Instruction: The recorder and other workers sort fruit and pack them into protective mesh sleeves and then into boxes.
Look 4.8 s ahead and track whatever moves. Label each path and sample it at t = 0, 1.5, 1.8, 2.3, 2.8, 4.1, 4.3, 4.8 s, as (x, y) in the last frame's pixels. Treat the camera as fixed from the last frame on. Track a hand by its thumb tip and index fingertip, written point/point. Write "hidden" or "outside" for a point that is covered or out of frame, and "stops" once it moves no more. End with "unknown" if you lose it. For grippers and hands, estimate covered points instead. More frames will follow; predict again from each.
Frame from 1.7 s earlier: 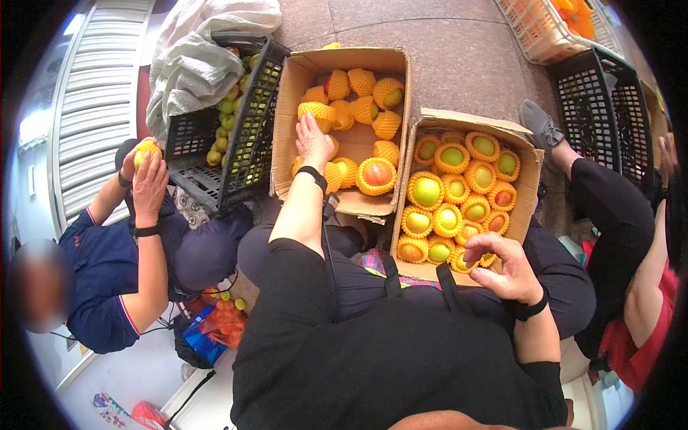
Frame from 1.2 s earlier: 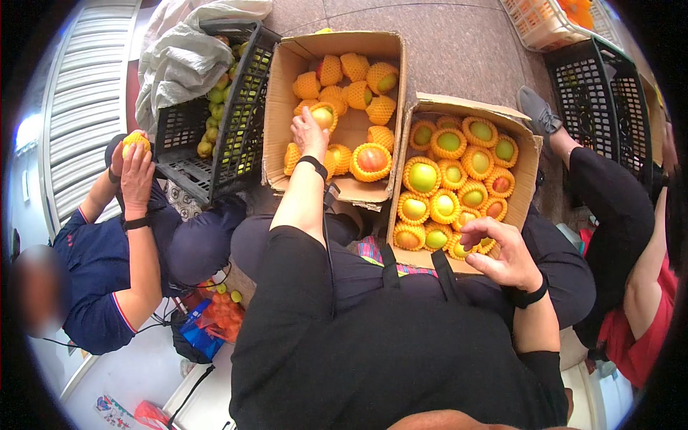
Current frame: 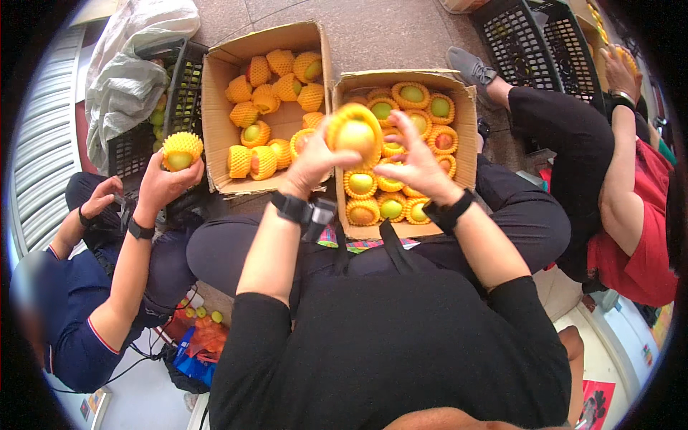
large blush-green mango in yellow foam net: (354, 134) (389, 101) (351, 101) (354, 109) (355, 120) hidden hidden (357, 119)
left hand: (361, 157)/(354, 118) (393, 120)/(386, 107) (399, 129)/(399, 123) (401, 137)/(396, 124) (403, 147)/(401, 130) (367, 117)/(365, 114) (370, 116)/(370, 108) (263, 116)/(254, 109)
right hand: (376, 171)/(393, 117) (378, 109)/(401, 82) (351, 117)/(367, 80) (354, 129)/(363, 95) (362, 136)/(359, 104) (389, 128)/(384, 107) (390, 134)/(389, 107) (383, 155)/(385, 133)

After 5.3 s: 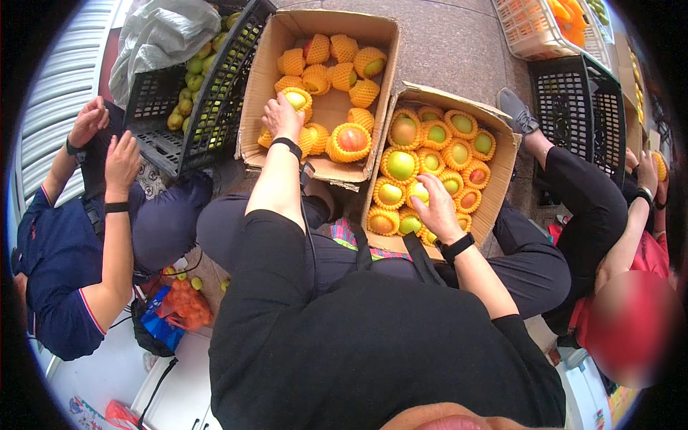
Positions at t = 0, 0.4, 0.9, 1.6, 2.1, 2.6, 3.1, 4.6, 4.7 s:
green mango in yellow foam net: (295, 102) (319, 106) (423, 119) (450, 168) (442, 178) (452, 175) (445, 174) (428, 107) (429, 107)
left hand: (302, 114)/(278, 93) (322, 112)/(310, 90) (393, 107)/(401, 94) (420, 138)/(447, 144) (427, 152)/(443, 163) (427, 140)/(437, 134) (449, 169)/(446, 159) (421, 158)/(420, 136) (420, 158)/(419, 136)
right hand: (415, 198)/(421, 178) (436, 195)/(451, 173) (497, 189)/(511, 164) (429, 187)/(454, 153) (433, 186)/(449, 153) (445, 188)/(458, 153) (433, 190)/(457, 157) (420, 113)/(441, 102) (420, 112)/(441, 101)

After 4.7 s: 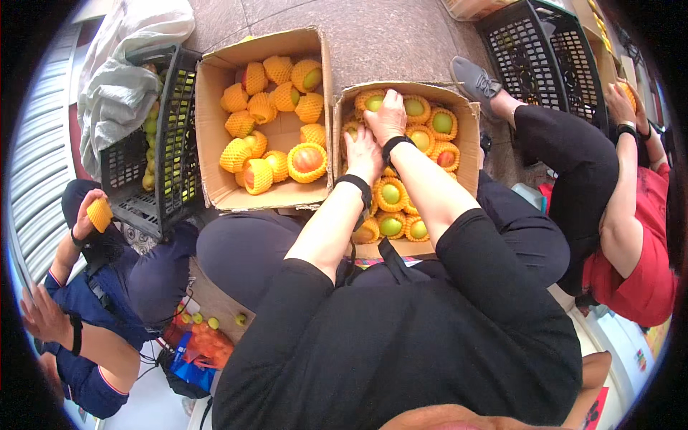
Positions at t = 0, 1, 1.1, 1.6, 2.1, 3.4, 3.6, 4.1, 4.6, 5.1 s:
left hand: (382, 156)/(376, 134) (380, 161)/(372, 142) (377, 160)/(371, 140) (379, 160)/(373, 141) (380, 160)/(373, 136) (381, 159)/(376, 133) (383, 149)/(378, 132) (317, 138)/(297, 120) (262, 124)/(242, 107) (270, 109)/(246, 91)
right hand: (368, 110)/(387, 93) (364, 112)/(385, 97) (362, 111)/(384, 97) (361, 122)/(378, 100) (356, 120)/(375, 101) (380, 158)/(381, 132) (412, 129)/(405, 110) (404, 141)/(409, 117) (361, 184)/(364, 148) (360, 213)/(353, 182)

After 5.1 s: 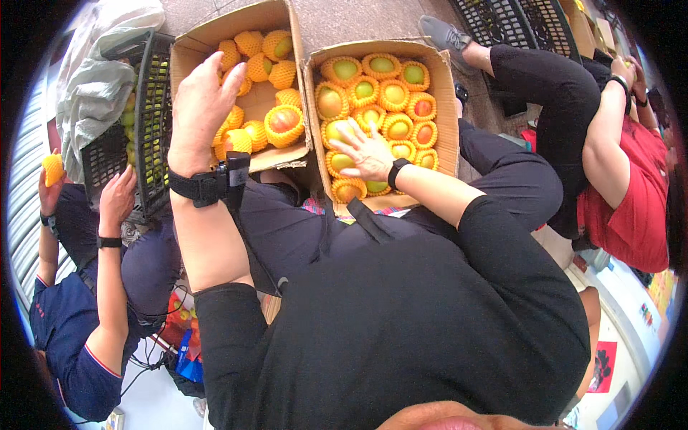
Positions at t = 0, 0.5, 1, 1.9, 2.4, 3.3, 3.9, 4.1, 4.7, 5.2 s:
yellow-orange mango in yellow foam net: (214, 129) (214, 129) (214, 129) (214, 129) (224, 123) (243, 96) (352, 157) (346, 177) (348, 198) (348, 197)
left hand: (242, 65)/(219, 55) (238, 62)/(218, 53) (185, 73)/(171, 79) (186, 111)/(176, 109) (231, 124)/(208, 116) (255, 110)/(228, 87) (348, 173)/(344, 128) (333, 172)/(327, 143) (331, 195)/(326, 181) (337, 194)/(330, 188)
right hand: (343, 172)/(332, 141) (347, 191)/(330, 161) (353, 187)/(339, 165) (363, 169)/(358, 149) (364, 171)/(359, 153) (363, 136)/(364, 116) (348, 170)/(345, 136) (344, 193)/(346, 153) (352, 208)/(352, 177) (351, 207)/(349, 173)

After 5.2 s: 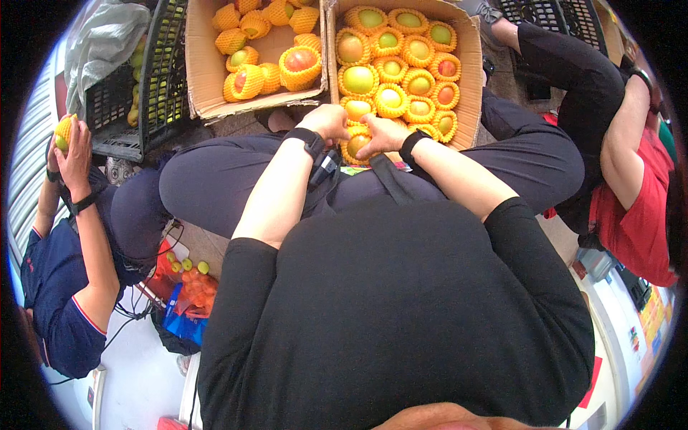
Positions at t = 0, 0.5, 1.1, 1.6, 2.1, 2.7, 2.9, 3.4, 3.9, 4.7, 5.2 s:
reddish mango in yellow foam net: (246, 82) (246, 82) (246, 82) (246, 82) (246, 81) (253, 77) (256, 50) (368, 73) (361, 83) (392, 141) (391, 141)
left hand: (347, 141)/(341, 135) (355, 115)/(346, 107) (356, 109)/(347, 102) (286, 56)/(279, 54) (246, 66)/(238, 68) (269, 70)/(237, 72) (278, 49)/(240, 50) (369, 85)/(351, 59) (350, 67)/(361, 64) (391, 136)/(398, 116) (378, 133)/(391, 123)
right hand: (360, 157)/(362, 123) (385, 148)/(377, 115) (387, 154)/(383, 123) (373, 119)/(380, 100) (378, 113)/(384, 98) (379, 114)/(385, 101) (374, 93)/(379, 84) (378, 66)/(374, 53) (381, 86)/(368, 61) (418, 137)/(416, 107) (424, 154)/(419, 123)

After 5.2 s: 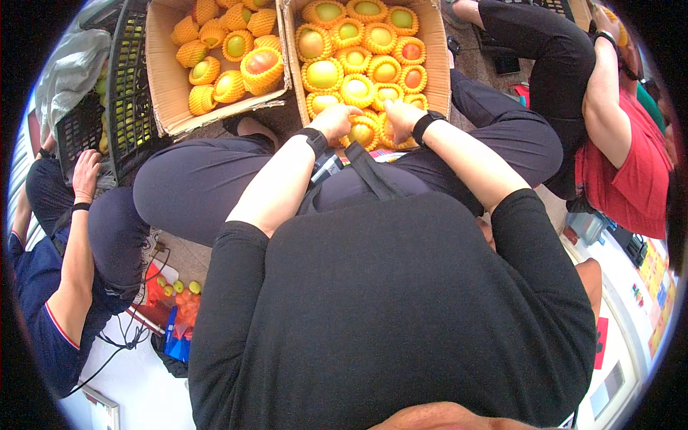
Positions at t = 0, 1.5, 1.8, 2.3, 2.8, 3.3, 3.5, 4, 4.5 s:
reddish mango in yellow foam net: (362, 132) (329, 135) hidden hidden hidden hidden hidden hidden hidden
left hand: (349, 126)/(360, 115) (170, 35)/(167, 23) (192, 16)/(189, 5) (193, 17)/(190, 8) (191, 20)/(186, 12) (184, 34)/(181, 30) (182, 56)/(184, 54) (193, 85)/(191, 81) (250, 59)/(235, 56)
right hand: (397, 142)/(389, 111) (330, 136)/(326, 120) (324, 148)/(318, 131) (324, 146)/(319, 132) (325, 146)/(320, 132) (326, 145)/(318, 129) (325, 144)/(321, 131) (337, 131)/(338, 117) (337, 124)/(340, 112)

